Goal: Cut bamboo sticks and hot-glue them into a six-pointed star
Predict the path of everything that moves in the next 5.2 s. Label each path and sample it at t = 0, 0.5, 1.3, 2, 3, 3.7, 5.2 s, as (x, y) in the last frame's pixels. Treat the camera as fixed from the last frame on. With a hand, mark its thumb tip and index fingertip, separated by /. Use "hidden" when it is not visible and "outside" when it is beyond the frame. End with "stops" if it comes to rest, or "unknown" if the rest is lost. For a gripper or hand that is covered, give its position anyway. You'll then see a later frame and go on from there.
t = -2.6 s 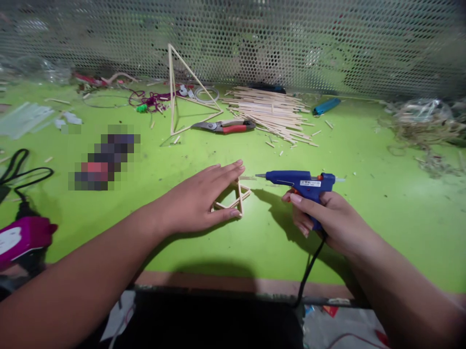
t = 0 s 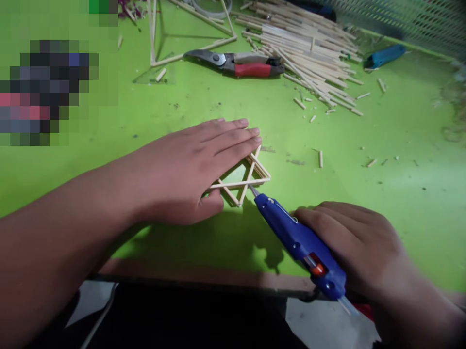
blue hot glue gun: (302, 244) (303, 244) (305, 243) (302, 241) (302, 242) (321, 231) (337, 225)
left hand: (229, 198)/(263, 143) (229, 194)/(261, 145) (237, 192)/(259, 142) (233, 192)/(259, 142) (228, 190)/(260, 145) (227, 192)/(262, 146) (233, 213)/(272, 149)
right hand: (305, 226)/(293, 224) (307, 225)/(293, 224) (307, 228)/(302, 233) (305, 231)/(306, 240) (304, 230)/(307, 238) (317, 222)/(308, 214) (323, 225)/(311, 208)

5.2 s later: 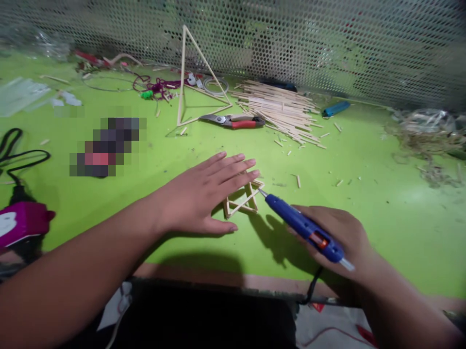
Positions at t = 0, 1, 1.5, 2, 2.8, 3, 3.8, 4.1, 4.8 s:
blue hot glue gun: (306, 228) (281, 251) (279, 250) (278, 249) (278, 247) (278, 247) (282, 245) (290, 233) (296, 220)
left hand: (234, 224)/(258, 177) (228, 208)/(238, 208) (227, 206)/(235, 208) (228, 206)/(239, 209) (224, 203)/(234, 208) (225, 203)/(235, 208) (227, 214)/(244, 214) (228, 214)/(244, 213) (220, 208)/(230, 165)
right hand: (298, 229)/(287, 217) (286, 233)/(288, 241) (287, 238)/(290, 243) (289, 231)/(289, 243) (291, 230)/(296, 247) (293, 230)/(299, 249) (293, 231)/(297, 245) (296, 228)/(291, 229) (288, 229)/(289, 231)

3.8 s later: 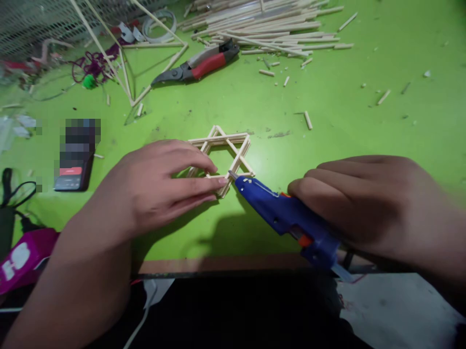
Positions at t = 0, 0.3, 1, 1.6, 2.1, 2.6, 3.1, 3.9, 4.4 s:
six-pointed bamboo star: (220, 159) (218, 159) (218, 164) (220, 164) (214, 161) (210, 163) (216, 161) stops
blue hot glue gun: (290, 218) (299, 199) (305, 180) (304, 183) (324, 155) (306, 185) (289, 214) (298, 220) (302, 223)
left hand: (210, 195)/(230, 191) (210, 195)/(230, 189) (207, 189)/(200, 133) (208, 182)/(204, 146) (218, 195)/(191, 164) (190, 183)/(207, 168) (201, 173)/(213, 176) (206, 179)/(221, 178) (217, 172)/(227, 178)
right hand: (302, 196)/(312, 213) (306, 192)/(302, 193) (295, 195)/(298, 197) (290, 199)/(298, 201) (294, 173)/(308, 182) unknown

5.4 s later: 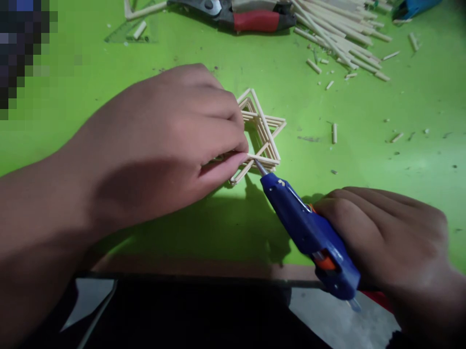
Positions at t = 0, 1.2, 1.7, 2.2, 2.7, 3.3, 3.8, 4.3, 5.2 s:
six-pointed bamboo star: (248, 137) (245, 137) (244, 139) (239, 155) (234, 153) (234, 140) stops
blue hot glue gun: (311, 233) hidden (387, 151) (396, 123) (374, 135) (396, 117) (402, 119) stops
left hand: (245, 151)/(235, 155) (244, 157)/(236, 167) (235, 180)/(236, 165) (206, 176)/(236, 147) (213, 169)/(227, 125) (212, 155)/(227, 109) (218, 161)/(228, 106) (217, 156)/(229, 114) (217, 159)/(231, 117)

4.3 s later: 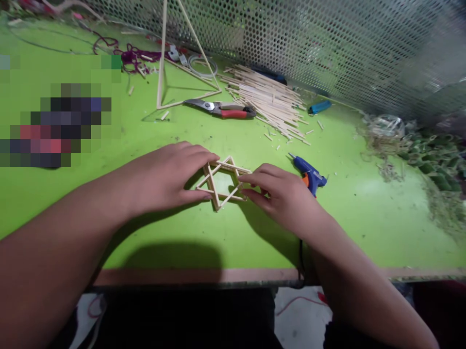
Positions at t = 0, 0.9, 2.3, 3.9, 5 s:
six-pointed bamboo star: (224, 182) (225, 182) (223, 174) (203, 140) (189, 129)
blue hot glue gun: (309, 174) (309, 174) (309, 174) (313, 181) (320, 160)
left hand: (213, 193)/(220, 165) (212, 194)/(221, 167) (215, 187)/(215, 157) (215, 159)/(228, 114) unknown
right hand: (245, 190)/(238, 186) (251, 186)/(245, 190) (260, 214)/(257, 219) (302, 199)/(316, 189) (317, 177)/(320, 171)

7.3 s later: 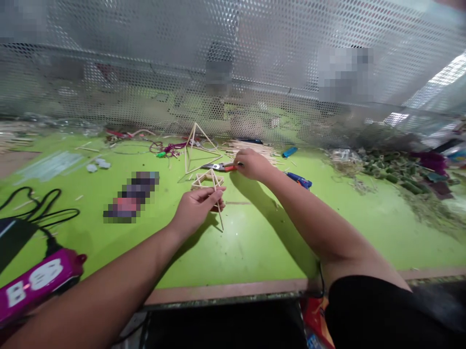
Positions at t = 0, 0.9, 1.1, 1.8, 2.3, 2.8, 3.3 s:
red-handled pruning shears: (224, 168) (271, 157) (281, 164) (266, 177) (255, 200) (254, 205) (254, 205)
single bamboo stick: (218, 201) (213, 203) (217, 199) (216, 195) (213, 191) stops
left hand: (227, 191)/(226, 193) (222, 188)/(228, 192) (225, 192)/(227, 194) (219, 189)/(221, 187) (220, 188)/(216, 182) stops
right hand: (238, 167)/(235, 166) (266, 171)/(270, 178) (278, 180)/(272, 181) (265, 195)/(258, 192) (258, 208)/(261, 213) (266, 179)/(263, 182) (253, 165)/(253, 165)

